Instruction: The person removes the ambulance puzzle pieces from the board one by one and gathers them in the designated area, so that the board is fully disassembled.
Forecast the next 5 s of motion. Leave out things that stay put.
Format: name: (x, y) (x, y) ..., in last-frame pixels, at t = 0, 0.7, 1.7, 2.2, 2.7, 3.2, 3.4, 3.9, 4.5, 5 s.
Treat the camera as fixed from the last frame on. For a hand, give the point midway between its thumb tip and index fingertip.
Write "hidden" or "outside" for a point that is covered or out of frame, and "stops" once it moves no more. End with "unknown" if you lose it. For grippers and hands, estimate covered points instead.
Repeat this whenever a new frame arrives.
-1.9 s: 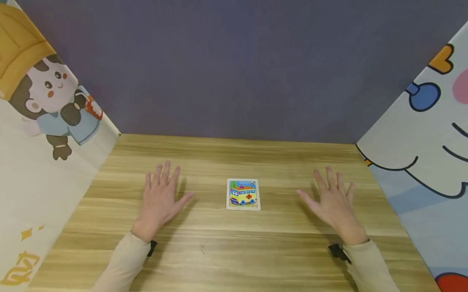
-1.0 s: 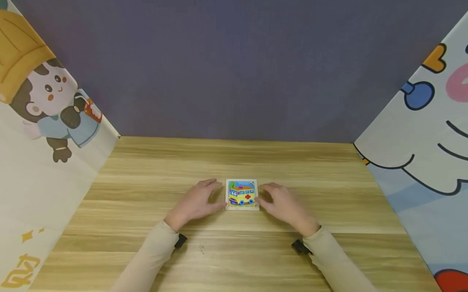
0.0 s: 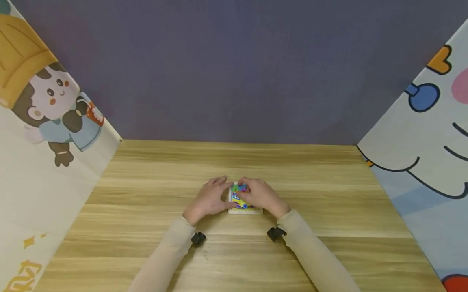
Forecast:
puzzle piece with green tree: (236, 188) (236, 189) (236, 189) (237, 188) (236, 188) (242, 185) (248, 184) (271, 181) (291, 178) (291, 176)
right hand: (238, 191) (237, 193) (236, 192) (239, 187) (240, 186) (249, 183) (254, 182) (276, 176) (297, 173) (296, 174)

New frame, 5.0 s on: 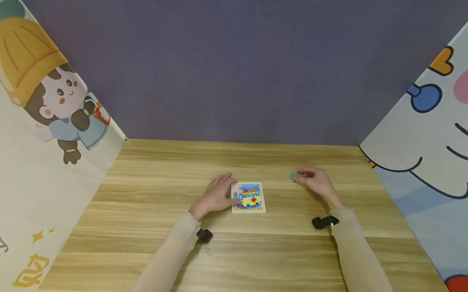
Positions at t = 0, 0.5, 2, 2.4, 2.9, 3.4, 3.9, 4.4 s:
right hand: (298, 175) (299, 176) (258, 186) (246, 191) (246, 192) (247, 192) (248, 187) (250, 185)

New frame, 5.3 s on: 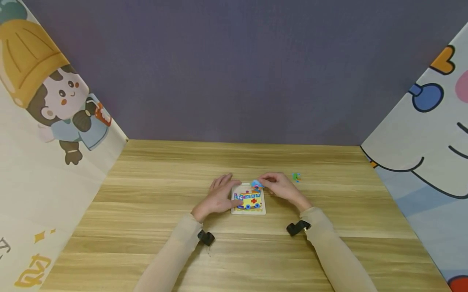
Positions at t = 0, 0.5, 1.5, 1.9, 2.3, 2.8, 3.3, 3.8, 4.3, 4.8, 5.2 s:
blue puzzle piece with red siren: (257, 185) (266, 186) (286, 182) (297, 178) (309, 174) (308, 178) stops
right hand: (260, 181) (269, 181) (292, 179) (304, 175) (316, 170) (316, 173) (313, 177) (313, 177) (312, 176) (303, 177) (287, 181)

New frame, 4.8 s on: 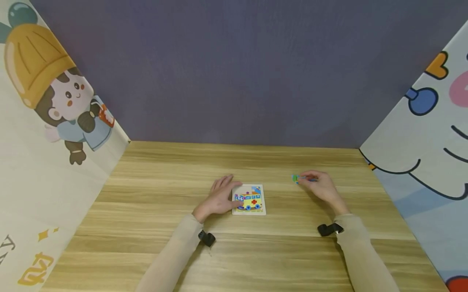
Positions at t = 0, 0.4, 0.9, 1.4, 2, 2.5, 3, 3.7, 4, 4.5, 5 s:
blue and orange corner puzzle piece: (256, 191) (256, 191) (256, 191) (256, 191) hidden hidden (258, 191) (258, 190) (258, 190) (260, 190) (267, 187)
right hand: (302, 179) (287, 182) (274, 185) (259, 187) (255, 189) (255, 188) (256, 194) (256, 193) (256, 193) (259, 191) (267, 190)

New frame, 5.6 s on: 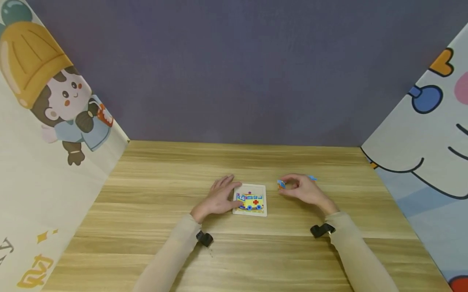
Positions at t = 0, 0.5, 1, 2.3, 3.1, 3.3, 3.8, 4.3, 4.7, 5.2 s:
blue and orange corner puzzle piece: (282, 183) (295, 179) (312, 176) (324, 179) stops
right hand: (282, 187) (297, 182) (314, 179) (325, 179) (326, 178) (325, 176) (306, 180) (286, 186) (268, 190) (248, 198)

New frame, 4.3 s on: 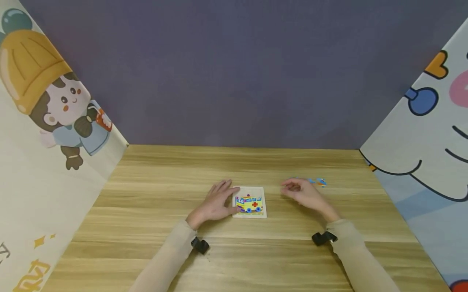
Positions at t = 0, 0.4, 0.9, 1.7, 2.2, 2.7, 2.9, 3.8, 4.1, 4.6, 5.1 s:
puzzle piece with ambulance windshield: (240, 201) (240, 201) (240, 201) (240, 201) (240, 200) (242, 198) (247, 193) (252, 195) (253, 195) (260, 192) (269, 191)
right hand: (284, 189) (265, 193) (246, 201) (245, 203) (243, 203) (246, 198) (251, 193) (255, 198) (255, 197) (260, 194) (270, 193)

